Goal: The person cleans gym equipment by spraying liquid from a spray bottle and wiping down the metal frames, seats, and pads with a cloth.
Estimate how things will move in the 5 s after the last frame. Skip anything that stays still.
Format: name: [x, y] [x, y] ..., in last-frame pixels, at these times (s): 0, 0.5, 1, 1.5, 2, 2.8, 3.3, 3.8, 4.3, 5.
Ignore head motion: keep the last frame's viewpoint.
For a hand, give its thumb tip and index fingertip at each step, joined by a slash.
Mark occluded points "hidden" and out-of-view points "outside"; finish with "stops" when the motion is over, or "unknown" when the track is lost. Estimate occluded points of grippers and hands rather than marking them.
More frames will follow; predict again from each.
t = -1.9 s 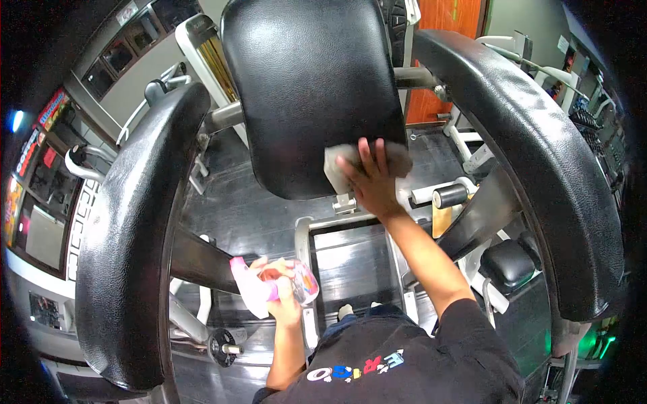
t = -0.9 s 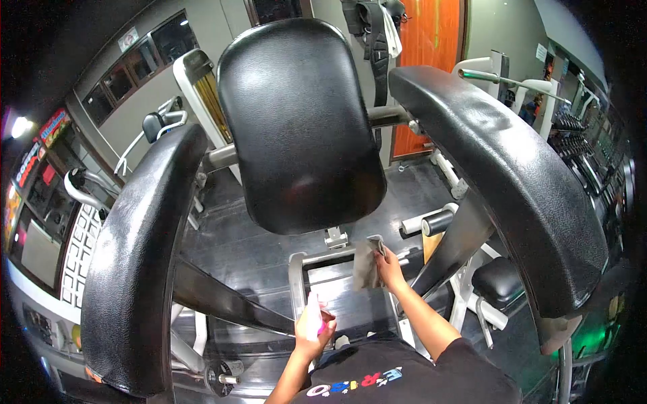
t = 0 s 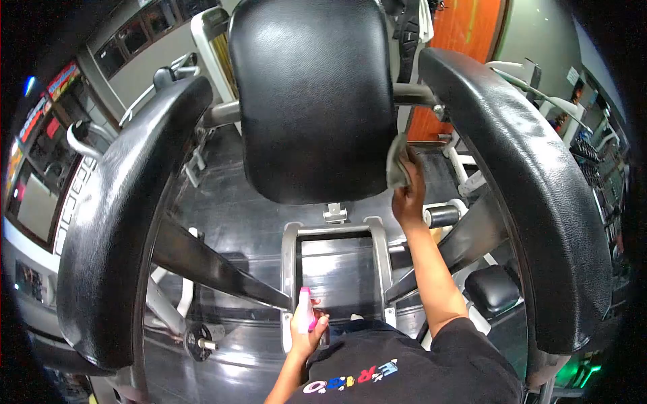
clear spray bottle with pink nozzle: [307, 315] [305, 290] [286, 287] [265, 305] [241, 314] [246, 315] [235, 320] [242, 317] [258, 304] [254, 305]
gray cleaning cloth: [397, 163] [386, 212] [427, 171] [269, 46] [306, 195] [239, 148] [241, 174] [279, 236] [408, 215] [358, 223]
left hand: [327, 317]/[312, 297] [322, 297]/[314, 281] [303, 295]/[295, 276] [283, 309]/[271, 286] [257, 315]/[248, 298] [263, 317]/[253, 297] [252, 322]/[242, 303] [255, 317]/[246, 298] [274, 309]/[266, 289] [270, 309]/[261, 291]
right hand: [402, 176]/[397, 156] [403, 211]/[406, 199] [437, 188]/[441, 170] [267, 85]/[251, 72] [311, 219]/[290, 205] [235, 175]/[238, 167] [248, 209]/[258, 207] [282, 239]/[284, 234] [409, 206]/[415, 201] [355, 227]/[361, 213]

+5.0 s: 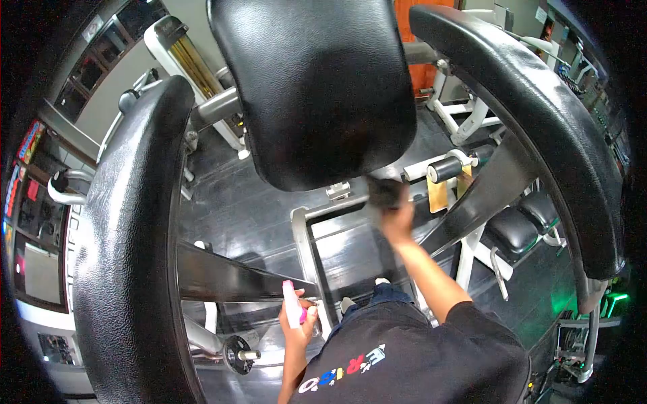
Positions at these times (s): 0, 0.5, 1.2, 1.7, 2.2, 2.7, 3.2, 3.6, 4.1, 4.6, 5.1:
clear spray bottle with pink nozzle: [297, 308] [303, 297] [317, 289] [334, 285] [350, 263] [341, 277] [351, 266] [323, 279] [259, 333] hidden hidden
gray cleaning cloth: [383, 194] [328, 204] [464, 105] [415, 91] [422, 84] [411, 183] [411, 190] [361, 229] [349, 166] [331, 178] [302, 207]
left hand: [316, 308]/[300, 291] [322, 297]/[303, 276] [333, 285]/[322, 269] [356, 287]/[333, 263] [368, 267]/[357, 249] [359, 278]/[345, 264] [370, 270]/[358, 252] [344, 279]/[328, 263] [295, 332]/[262, 298] unknown
right hand: [381, 199]/[383, 183] [340, 209]/[325, 199] [480, 109]/[487, 88] [421, 106]/[419, 76] [422, 94]/[418, 62] [411, 178]/[407, 165] [424, 173]/[409, 174] [364, 218]/[359, 214] [370, 131]/[346, 130] [340, 140]/[321, 140] [295, 177]/[280, 184]

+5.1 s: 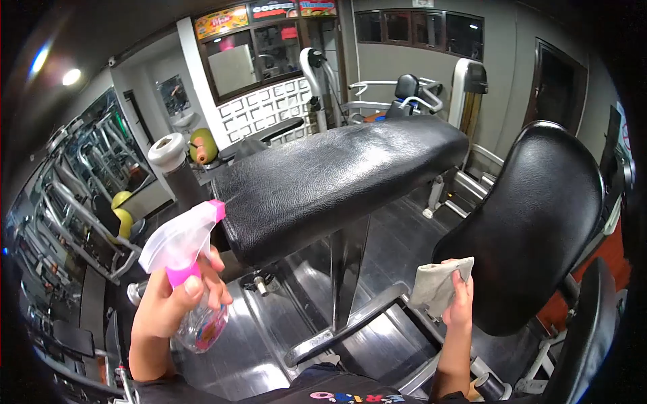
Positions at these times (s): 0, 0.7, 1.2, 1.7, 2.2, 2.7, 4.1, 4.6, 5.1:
clear spray bottle with pink nozzle: [192, 283] [192, 280] [184, 294] [215, 320] [256, 335] [254, 333] [262, 328] [261, 328] [272, 324]
gray cleaning cloth: [439, 286] [437, 287] [438, 281] [477, 175] [236, 172] [299, 256] [251, 219] [270, 230] [365, 252]
left hand: [197, 281]/[217, 259] [192, 257]/[213, 251] [178, 275]/[205, 264] [211, 332]/[246, 307] [256, 351]/[278, 334] [254, 342]/[277, 325] [264, 337]/[282, 322] [269, 333]/[278, 333] [277, 335]/[295, 318]
right hand: [457, 271]/[447, 264] [452, 271]/[443, 266] [457, 266]/[450, 258] [522, 165]/[512, 147] [250, 183]/[228, 166] [283, 286]/[272, 271] [233, 244]/[225, 233] [248, 273]/[242, 273] [372, 261]/[371, 250]

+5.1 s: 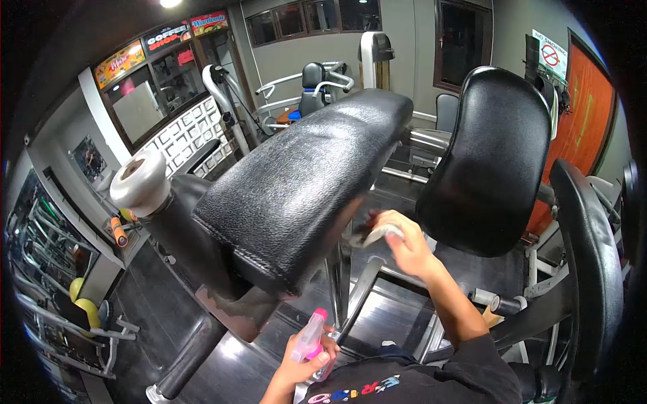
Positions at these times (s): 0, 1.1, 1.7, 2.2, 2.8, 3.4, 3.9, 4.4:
clear spray bottle with pink nozzle: [314, 347] [324, 254] [383, 182] [402, 170] [364, 297] [338, 322] [324, 339] [330, 344]
gray cleaning cloth: [372, 232] [404, 243] [413, 244] [414, 251] [413, 204] [313, 139] [344, 100] [279, 200]
left hand: [329, 354]/[330, 329] [330, 209]/[301, 236] [373, 127]/[360, 172] [386, 115]/[382, 155] [392, 303]/[344, 275] [362, 333]/[349, 306] [344, 353]/[343, 325] [349, 359]/[347, 331]
right hand: [384, 237]/[377, 228] [408, 230]/[400, 235] [417, 234]/[410, 240] [418, 242]/[411, 245] [431, 185]/[412, 186] [336, 172]/[297, 152] [353, 108]/[347, 103] [315, 233]/[264, 219]

